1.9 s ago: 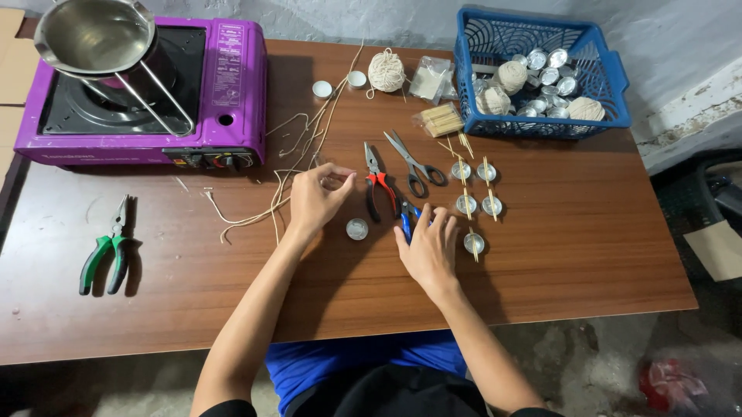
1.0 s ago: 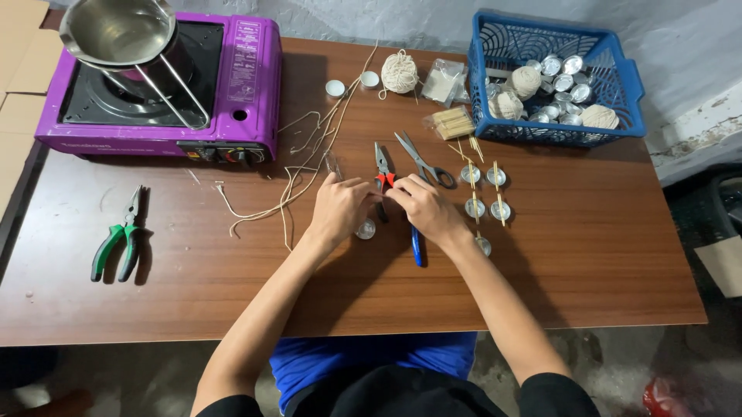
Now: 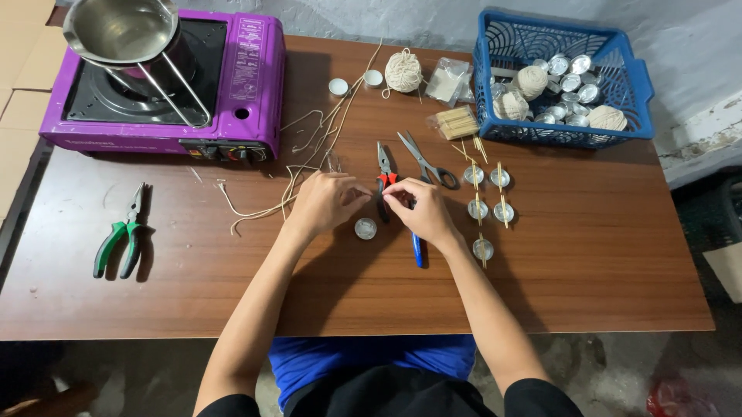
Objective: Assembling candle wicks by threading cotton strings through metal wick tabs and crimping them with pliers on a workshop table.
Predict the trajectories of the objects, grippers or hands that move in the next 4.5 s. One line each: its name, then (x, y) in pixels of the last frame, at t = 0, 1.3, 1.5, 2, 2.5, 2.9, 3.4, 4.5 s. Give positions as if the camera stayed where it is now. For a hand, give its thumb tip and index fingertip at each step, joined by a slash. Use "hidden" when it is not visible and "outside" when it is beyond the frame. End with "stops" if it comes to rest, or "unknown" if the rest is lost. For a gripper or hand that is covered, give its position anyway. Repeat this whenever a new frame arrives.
short wick with metal tab: (377, 193) (380, 181) (365, 175) (360, 171) (361, 173) (361, 172) (361, 167) (357, 166)
left hand: (368, 201)/(365, 196) (374, 192)/(374, 185) (365, 179)/(365, 174) (359, 174)/(360, 170) (361, 176)/(361, 172) (361, 176)/(361, 172) (362, 171)/(362, 166) (358, 169)/(358, 165)
right hand: (386, 198)/(384, 194) (396, 181)/(396, 178) (418, 144)/(415, 141) (440, 122)/(437, 120) (439, 124)/(442, 124) (437, 113)/(437, 121) (414, 138)/(414, 136) (409, 134)/(412, 138)

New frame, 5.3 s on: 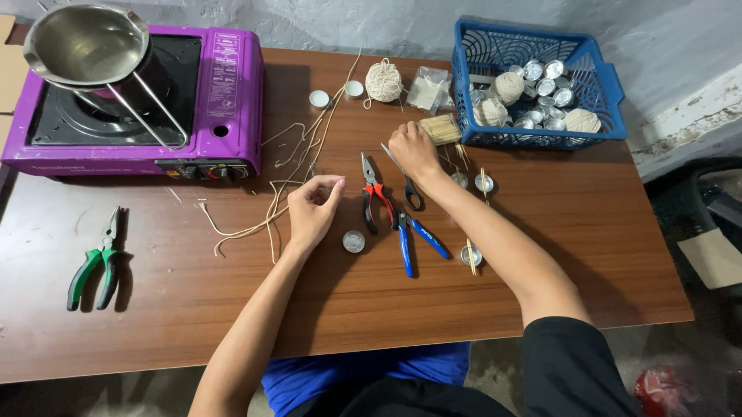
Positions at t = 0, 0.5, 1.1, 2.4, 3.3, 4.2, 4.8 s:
right hand: (400, 139)/(403, 142) (412, 135)/(413, 136) (413, 120)/(415, 111) (401, 143)/(399, 146) (394, 144)/(394, 149) (397, 138)/(398, 143) (411, 131)/(411, 135)

